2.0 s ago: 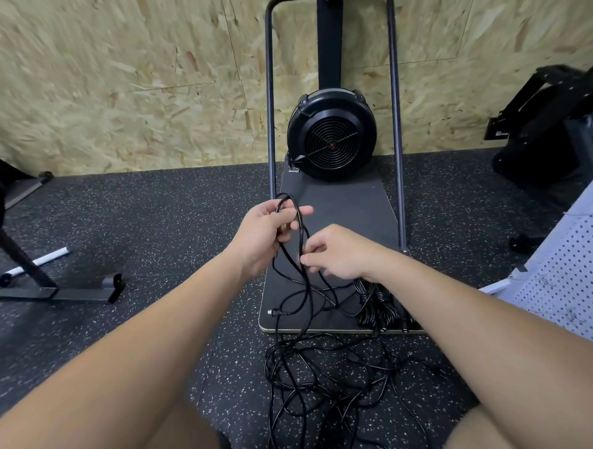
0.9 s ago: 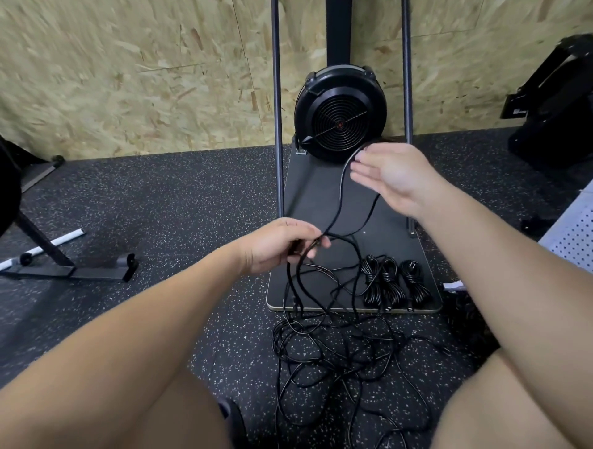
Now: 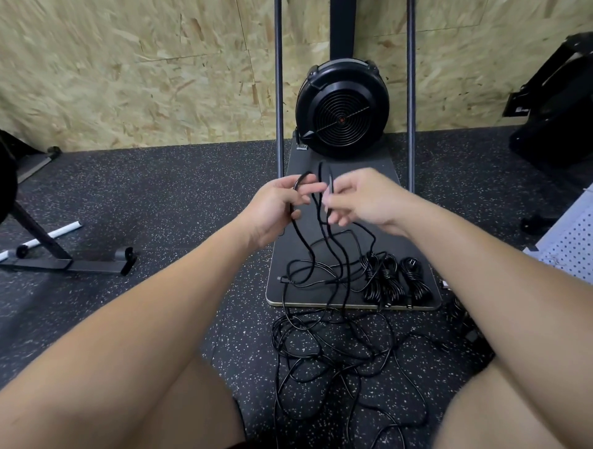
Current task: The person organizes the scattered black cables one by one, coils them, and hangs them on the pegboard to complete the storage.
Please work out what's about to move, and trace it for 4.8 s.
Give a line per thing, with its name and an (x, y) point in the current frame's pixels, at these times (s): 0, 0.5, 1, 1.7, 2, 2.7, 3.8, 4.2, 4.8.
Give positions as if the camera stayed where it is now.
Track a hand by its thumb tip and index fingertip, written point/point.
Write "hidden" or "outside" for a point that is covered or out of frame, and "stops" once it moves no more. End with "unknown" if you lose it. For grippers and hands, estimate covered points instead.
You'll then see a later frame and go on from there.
long black power cable: (322, 227) (334, 228) (315, 205) (321, 227) (315, 230) (352, 216) (336, 202) (303, 204) (303, 216)
left hand: (303, 208)/(315, 186) (336, 242)/(335, 232) (317, 210)/(316, 219) (302, 237)/(326, 222) (313, 244)/(312, 252) (311, 216)/(306, 210) (347, 206)/(343, 231) (308, 165)/(321, 175) (313, 178)/(310, 207)
right hand: (327, 203)/(328, 209) (371, 131)/(369, 137) (346, 187)/(345, 188) (323, 208)/(322, 213) (347, 169)/(346, 179) (330, 195)/(327, 204) (351, 134)/(343, 161) (300, 258)/(291, 245) (321, 192)/(326, 190)

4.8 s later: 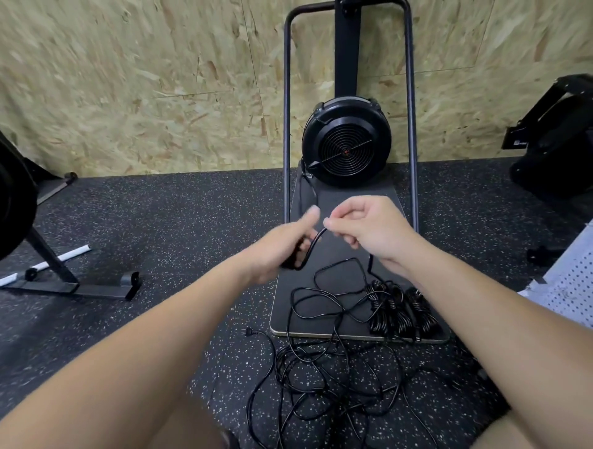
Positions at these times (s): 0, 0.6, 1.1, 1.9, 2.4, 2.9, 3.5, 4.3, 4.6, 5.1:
long black power cable: (310, 248) (306, 218) (342, 238) (339, 232) (289, 210) (315, 229) (303, 214) (319, 219) (291, 207) (261, 192)
left hand: (320, 212)/(317, 239) (310, 218)/(320, 230) (363, 259)/(364, 269) (351, 239)/(336, 267) (298, 195)/(297, 213) (347, 238)/(330, 253) (315, 223)/(321, 236) (336, 230)/(338, 244) (308, 202)/(313, 215) (282, 194)/(280, 208)
right hand: (328, 225)/(333, 224) (335, 237)/(337, 244) (356, 185)/(354, 190) (354, 201)/(351, 205) (326, 292)/(324, 283) (327, 230)/(326, 225) (339, 214)/(343, 228) (350, 196)/(354, 201) (317, 290)/(312, 275) (311, 261)/(328, 275)

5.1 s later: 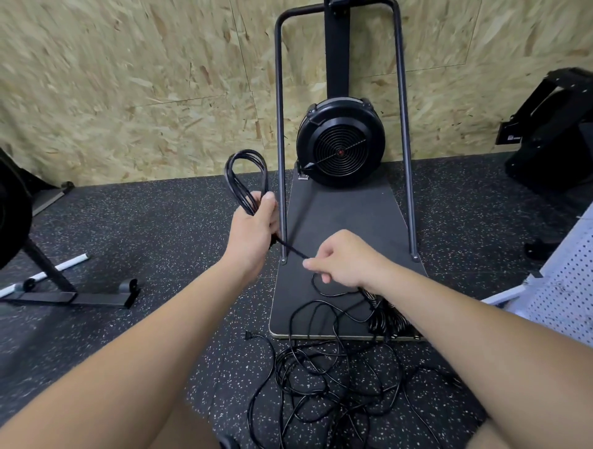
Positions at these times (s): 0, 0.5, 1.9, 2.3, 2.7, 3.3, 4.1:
long black power cable: (252, 196) (309, 239) (291, 211) (262, 204) (258, 201) (305, 233) (300, 220)
left hand: (273, 197)/(272, 211) (340, 256)/(332, 256) (311, 218)/(308, 224) (282, 206)/(287, 204) (273, 212)/(279, 207) (322, 245)/(322, 254) (308, 206)/(323, 231)
right hand: (305, 263)/(321, 276) (315, 228)/(330, 222) (331, 271)/(321, 252) (312, 264)/(316, 259) (304, 251)/(297, 237) (322, 223)/(325, 218) (328, 196)/(323, 203)

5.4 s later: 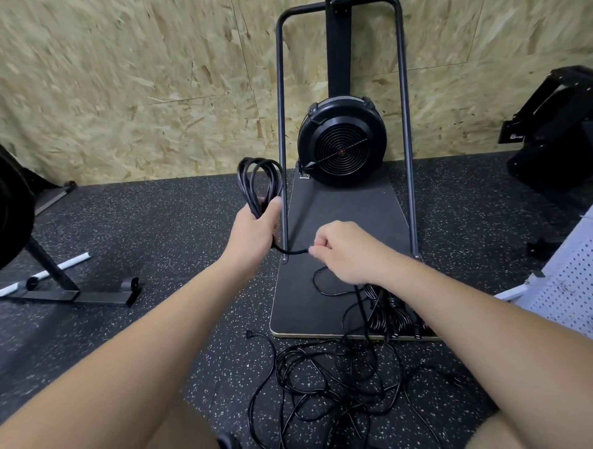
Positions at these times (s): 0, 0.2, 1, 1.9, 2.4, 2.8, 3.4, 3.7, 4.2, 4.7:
long black power cable: (260, 196) (286, 214) (258, 200) (286, 214) (309, 226) (304, 217) (250, 198) (256, 202) (247, 199) (304, 241)
left hand: (278, 199)/(274, 220) (296, 204)/(294, 238) (273, 204)/(273, 219) (304, 229)/(310, 226) (333, 235)/(332, 241) (327, 226)/(320, 233) (276, 199)/(272, 203) (282, 207)/(277, 208) (270, 208)/(268, 208) (331, 265)/(330, 258)
right hand: (312, 246)/(326, 260) (298, 229)/(325, 250) (319, 243)/(335, 262) (332, 224)/(343, 227) (325, 200)/(333, 200) (335, 183)/(340, 186) (306, 255)/(317, 257) (295, 267)/(303, 264) (323, 259)/(331, 264) (305, 233)/(317, 228)

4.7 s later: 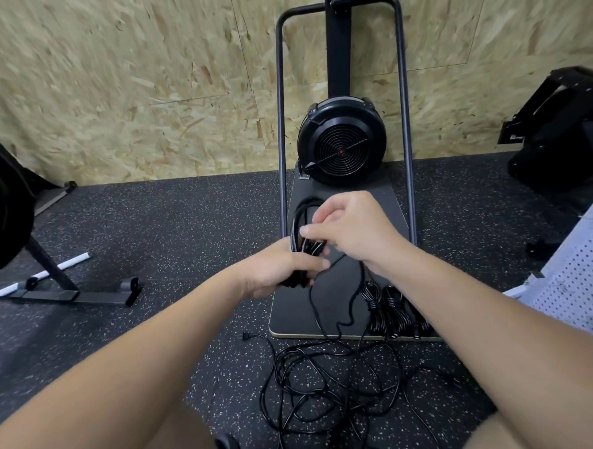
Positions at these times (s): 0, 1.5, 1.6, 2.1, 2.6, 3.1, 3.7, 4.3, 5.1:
long black power cable: (302, 241) (292, 213) (285, 211) (252, 203) (297, 234) (275, 211) (307, 222) (280, 204) (291, 213)
left hand: (329, 264)/(328, 258) (314, 225)/(318, 232) (309, 218)/(309, 226) (276, 205)/(274, 221) (322, 264)/(316, 254) (294, 235)/(298, 226) (330, 243)/(329, 243) (306, 209)/(303, 215) (316, 215)/(316, 232)
right hand: (303, 233)/(315, 228) (316, 230)/(312, 224) (319, 257)/(308, 233) (327, 245)/(334, 252) (316, 228)/(313, 223) (329, 227)/(340, 230) (325, 197)/(329, 211) (311, 294)/(308, 276) (319, 215)/(321, 213)

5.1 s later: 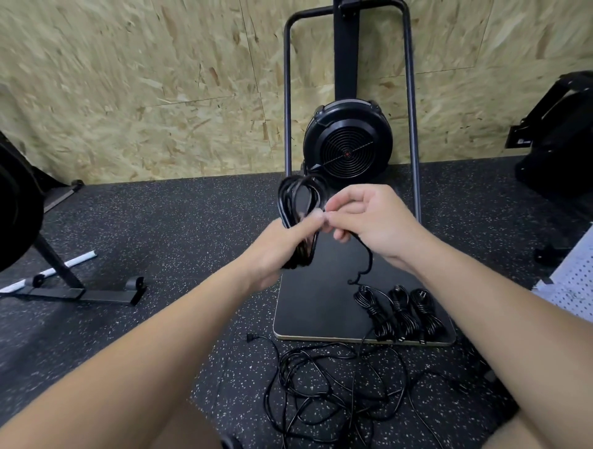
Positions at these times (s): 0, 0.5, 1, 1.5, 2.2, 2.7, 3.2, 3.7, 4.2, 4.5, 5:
long black power cable: (300, 215) (289, 209) (270, 198) (320, 232) (307, 219) (257, 200) (295, 222) (284, 215) (311, 231) (315, 228) (304, 212)
left hand: (325, 218)/(325, 235) (309, 235)/(310, 227) (302, 211)/(294, 212) (352, 256)/(333, 258) (334, 233)/(327, 235) (285, 205)/(283, 210) (305, 202)/(317, 223) (302, 239)/(304, 227) (333, 240)/(337, 236) (339, 240)/(344, 233) (325, 233)/(327, 229)
right hand: (329, 218)/(330, 215) (324, 254)/(331, 234) (321, 213)/(328, 210) (333, 192)/(337, 205) (349, 189)/(345, 185) (331, 250)/(340, 255) (325, 196)/(316, 197) (318, 237)/(326, 235) (332, 200)/(336, 210) (336, 202)/(345, 207) (336, 188)/(344, 185)

